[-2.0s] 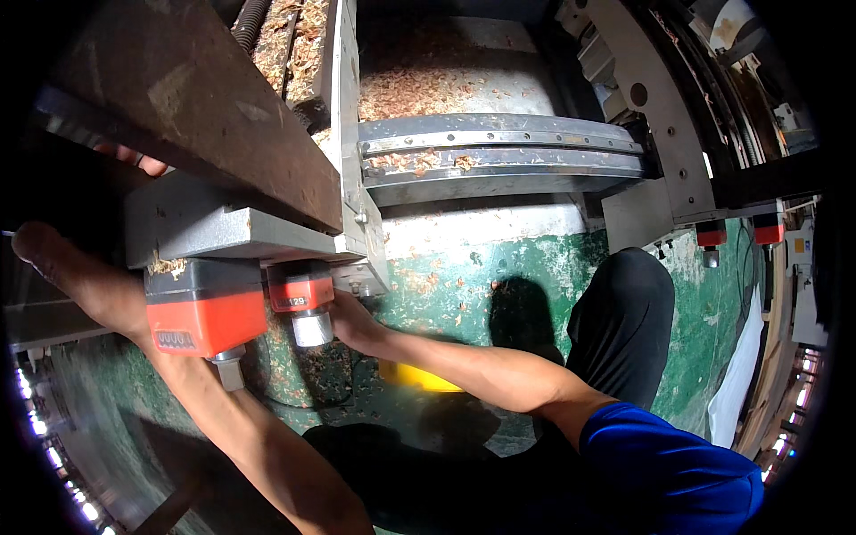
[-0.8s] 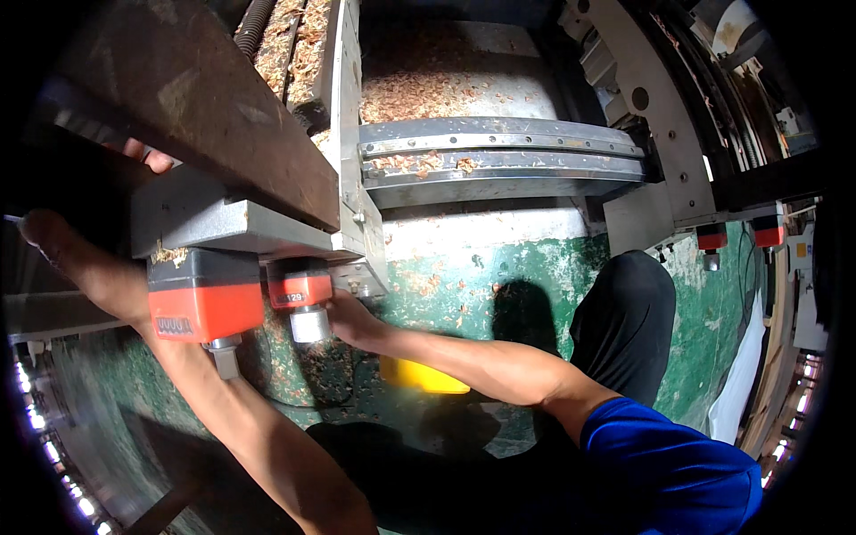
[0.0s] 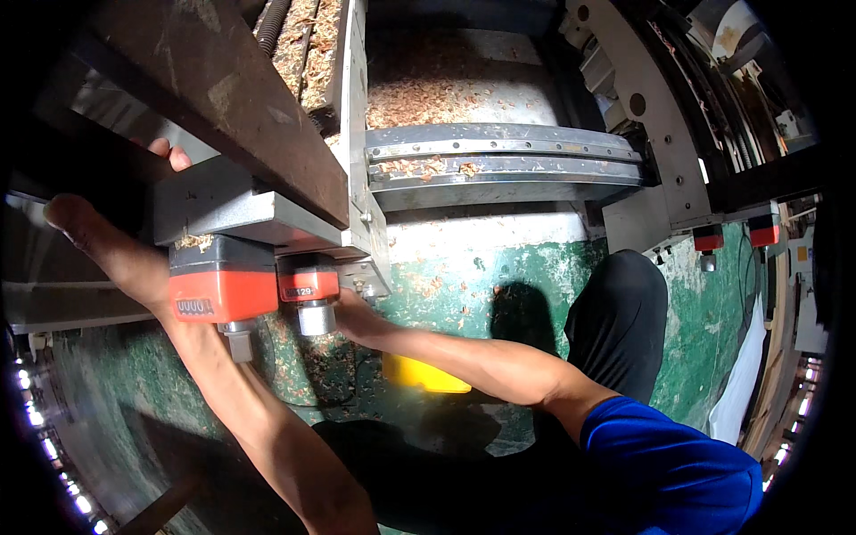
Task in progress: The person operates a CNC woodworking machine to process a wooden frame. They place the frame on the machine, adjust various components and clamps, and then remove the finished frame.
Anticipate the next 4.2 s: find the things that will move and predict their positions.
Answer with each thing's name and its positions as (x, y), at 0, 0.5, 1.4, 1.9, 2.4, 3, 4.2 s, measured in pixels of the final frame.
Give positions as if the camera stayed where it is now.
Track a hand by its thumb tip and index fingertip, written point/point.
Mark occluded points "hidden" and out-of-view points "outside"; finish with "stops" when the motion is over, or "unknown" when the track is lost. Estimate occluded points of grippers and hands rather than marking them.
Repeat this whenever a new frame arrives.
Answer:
left hand: (58, 198)/(92, 150) (60, 200)/(99, 148) (54, 210)/(99, 152) (57, 199)/(109, 141) (45, 218)/(102, 150) (53, 209)/(118, 142) (62, 201)/(148, 148)
right hand: (316, 281)/(324, 318) (316, 303)/(314, 314) (315, 308)/(316, 319) (318, 303)/(320, 314) (319, 309)/(319, 313) (328, 303)/(329, 307) (455, 405)/(454, 389)

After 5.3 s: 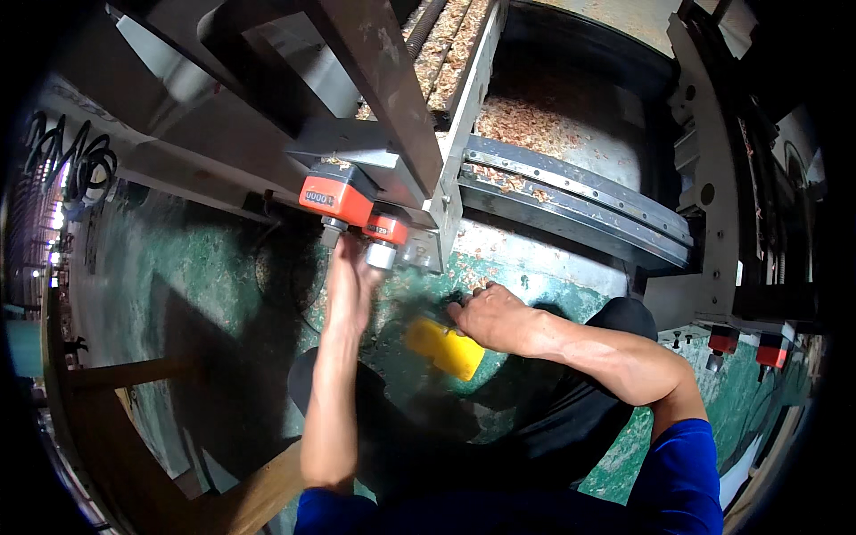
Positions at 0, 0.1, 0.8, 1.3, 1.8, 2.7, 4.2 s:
left hand: (339, 226)/(362, 220) (356, 246)/(390, 247) (386, 253)/(388, 250) (382, 248)/(389, 239) (401, 258)/(392, 242) (401, 252)/(395, 240) (386, 254)/(396, 247)

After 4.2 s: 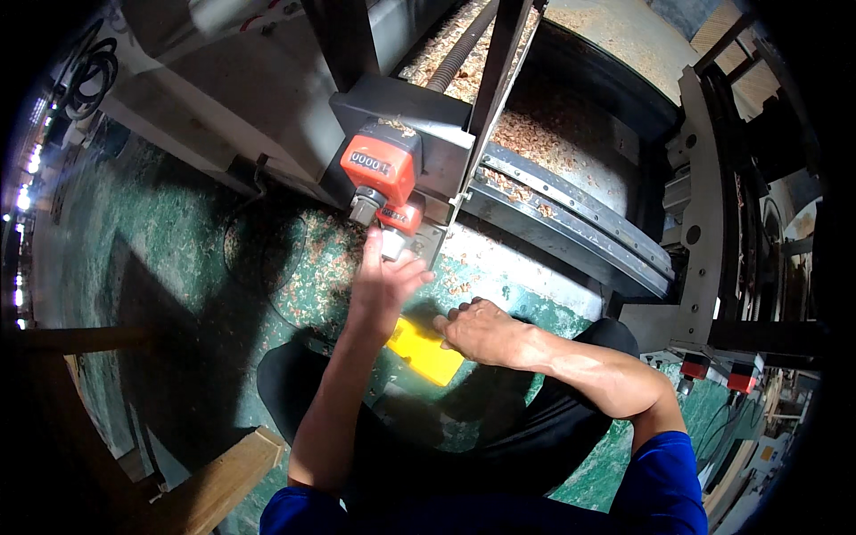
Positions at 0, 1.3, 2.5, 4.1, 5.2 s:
left hand: (392, 242)/(400, 237) (385, 234)/(403, 241) (381, 253)/(392, 255) outside unknown
right hand: (453, 335)/(449, 325) (451, 344)/(447, 328) (453, 363)/(439, 356) (635, 464)/(616, 454) outside

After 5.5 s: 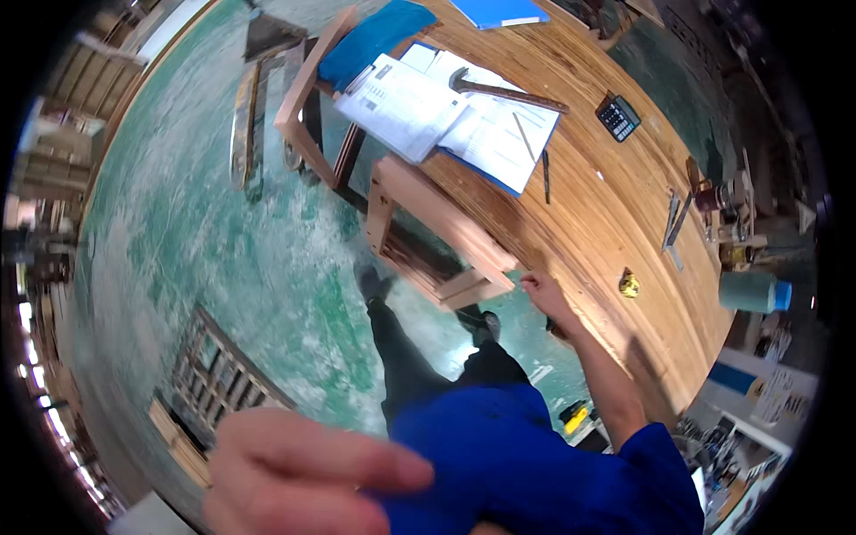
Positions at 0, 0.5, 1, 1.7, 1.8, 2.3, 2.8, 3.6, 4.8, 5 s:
left hand: outside (323, 280)/(321, 283) (304, 299)/(301, 298) (309, 292)/(307, 293) (308, 297)/(305, 298) (318, 291)/(315, 293) (316, 304)/(309, 301) (314, 299)/(300, 293) (413, 346)/(412, 347) (490, 347)/(494, 345)
right hand: (528, 287)/(526, 283) (503, 248)/(523, 240) (502, 247)/(521, 244) (503, 250)/(523, 248) (503, 251)/(523, 248) (502, 249)/(523, 246) (501, 249)/(522, 246) (502, 251)/(522, 248) (424, 522)/(420, 522) (425, 520)/(420, 516)

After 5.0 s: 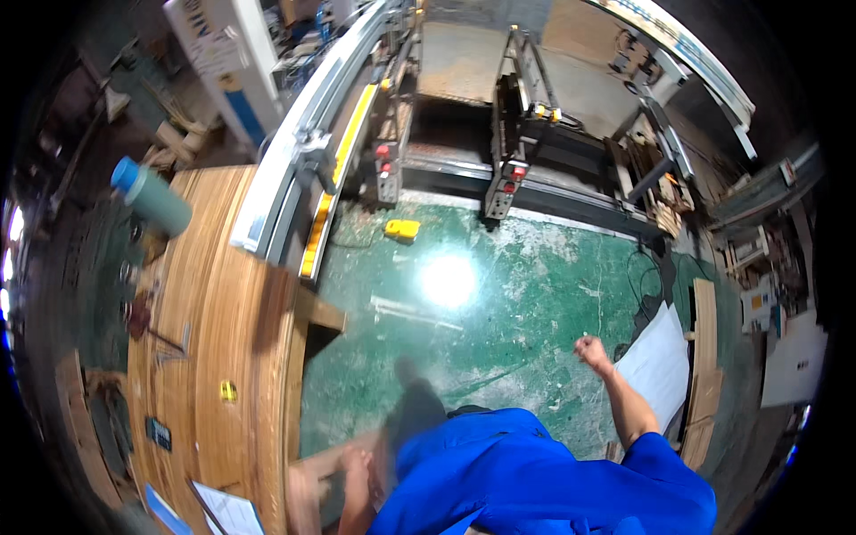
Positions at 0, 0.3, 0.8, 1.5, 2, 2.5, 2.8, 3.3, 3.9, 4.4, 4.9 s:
left hand: (361, 448)/(359, 445) (361, 343)/(357, 338) (401, 268)/(401, 269) (396, 195)/(395, 197) (410, 190)/(406, 195) (405, 151)/(407, 152) (396, 105)/(399, 107) (373, 32)/(383, 34) (391, 29)/(392, 35) (400, 49)/(396, 59) (408, 33)/(405, 37)
right hand: (576, 344)/(576, 350) (546, 419)/(544, 424) (525, 241)/(528, 249) outside (388, 3)/(376, 2) outside outside (398, 3)/outside (395, 11)/(393, 15) (391, 17)/(392, 17) (393, 21)/(389, 10)

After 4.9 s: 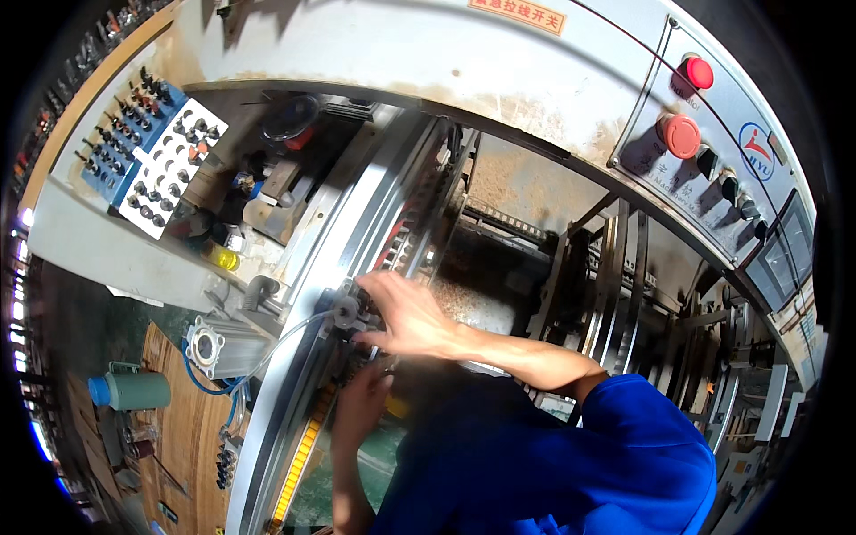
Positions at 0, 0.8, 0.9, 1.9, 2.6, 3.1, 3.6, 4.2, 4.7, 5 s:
metal pneumatic clamp with air hose: (352, 313) (426, 180) (424, 178) (408, 206) (404, 208) stops
left hand: (390, 378)/(386, 372) (385, 200)/(365, 193) (390, 193)/(366, 184) (370, 233)/(345, 221) (369, 240)/(350, 229) (366, 241)/(347, 221) (367, 241)/(347, 221) (365, 236)/(347, 217) (379, 229)/(338, 210) (379, 228)/(340, 211)
right hand: (366, 329)/(368, 275) (422, 191)/(430, 169) (427, 187)/(431, 168) (406, 229)/(406, 193) (403, 232)/(403, 184) (401, 227)/(401, 192) (402, 224)/(402, 193) (403, 229)/(401, 187) (428, 198)/(428, 178) (440, 193)/(433, 190)

